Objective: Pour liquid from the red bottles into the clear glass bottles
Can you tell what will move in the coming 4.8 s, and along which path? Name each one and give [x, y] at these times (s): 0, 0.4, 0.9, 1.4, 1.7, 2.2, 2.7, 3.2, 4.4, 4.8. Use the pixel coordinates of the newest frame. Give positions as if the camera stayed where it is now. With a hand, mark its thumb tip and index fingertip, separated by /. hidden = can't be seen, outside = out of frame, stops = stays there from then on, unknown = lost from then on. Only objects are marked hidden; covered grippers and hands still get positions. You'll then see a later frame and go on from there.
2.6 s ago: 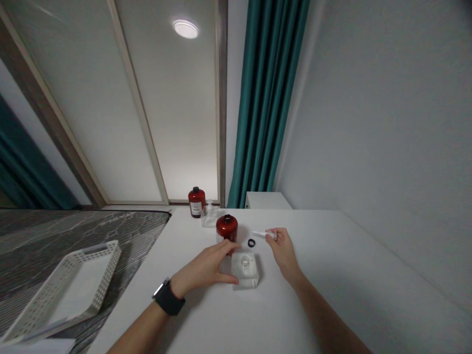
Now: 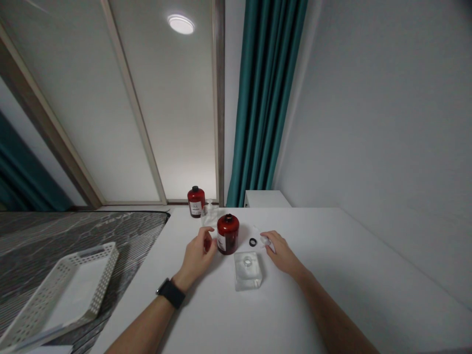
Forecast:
clear square glass bottle: [248, 270] [248, 270] [248, 270] [248, 271] [248, 270] [247, 271] [247, 269] [250, 262] [249, 256] [249, 257]
red bottle with white label: [228, 234] [228, 234] [228, 234] [228, 234] [229, 235] [224, 239] [219, 255] [222, 255] [217, 252] [219, 253]
left hand: [214, 240]/[214, 233] [214, 239]/[213, 232] [215, 240]/[213, 227] [223, 238]/[215, 219] [234, 239]/[224, 212] [231, 244]/[222, 218] [228, 266]/[219, 233] [232, 269]/[221, 234] [225, 269]/[225, 233] [224, 271]/[226, 236]
right hand: [269, 247]/[259, 237] [273, 246]/[261, 235] [249, 271]/[244, 242] [245, 290]/[239, 256] [246, 291]/[239, 255] [246, 293]/[239, 256] [243, 289]/[239, 252] [244, 278]/[245, 240] [241, 268]/[252, 230] [243, 267]/[253, 228]

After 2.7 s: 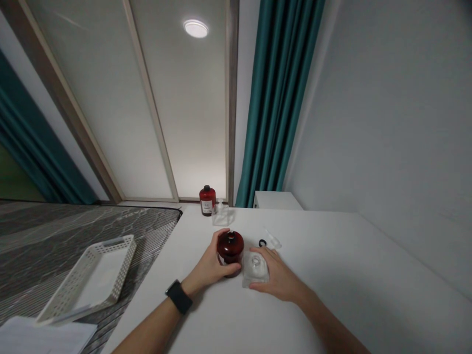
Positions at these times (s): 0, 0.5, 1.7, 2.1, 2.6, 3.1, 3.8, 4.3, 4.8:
clear square glass bottle: [256, 269] [260, 263] [258, 257] [259, 257] [262, 254] [264, 254] [262, 253] [261, 255] [261, 258]
left hand: [237, 265]/[229, 231] [242, 268]/[232, 233] [234, 267]/[236, 232] [234, 269]/[236, 235] [240, 266]/[234, 232] [245, 261]/[233, 234] [236, 271]/[237, 230] [234, 276]/[239, 234] [232, 273]/[236, 244]
right hand: [252, 288]/[248, 251] [254, 278]/[255, 240] [251, 267]/[262, 231] [253, 267]/[263, 228] [256, 258]/[264, 232] [257, 259]/[272, 228] [257, 260]/[272, 226] [254, 267]/[265, 230] [253, 271]/[263, 232]

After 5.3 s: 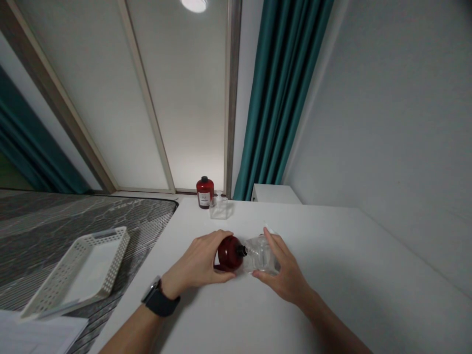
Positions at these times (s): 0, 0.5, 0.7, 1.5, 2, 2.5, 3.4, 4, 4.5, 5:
clear square glass bottle: [260, 255] [260, 254] [260, 254] [260, 251] [260, 250] [260, 250] [260, 249] [258, 247] stops
left hand: [231, 274]/[236, 236] [235, 272]/[237, 236] [237, 272]/[236, 235] [237, 267]/[233, 232] [237, 266]/[231, 232] [239, 266]/[233, 233] [238, 266]/[233, 233] stops
right hand: [252, 269]/[264, 228] [254, 268]/[263, 228] [255, 267]/[262, 227] [255, 265]/[259, 226] [256, 259]/[256, 224] [255, 261]/[250, 241] [254, 260]/[248, 242] [254, 257]/[245, 239] stops

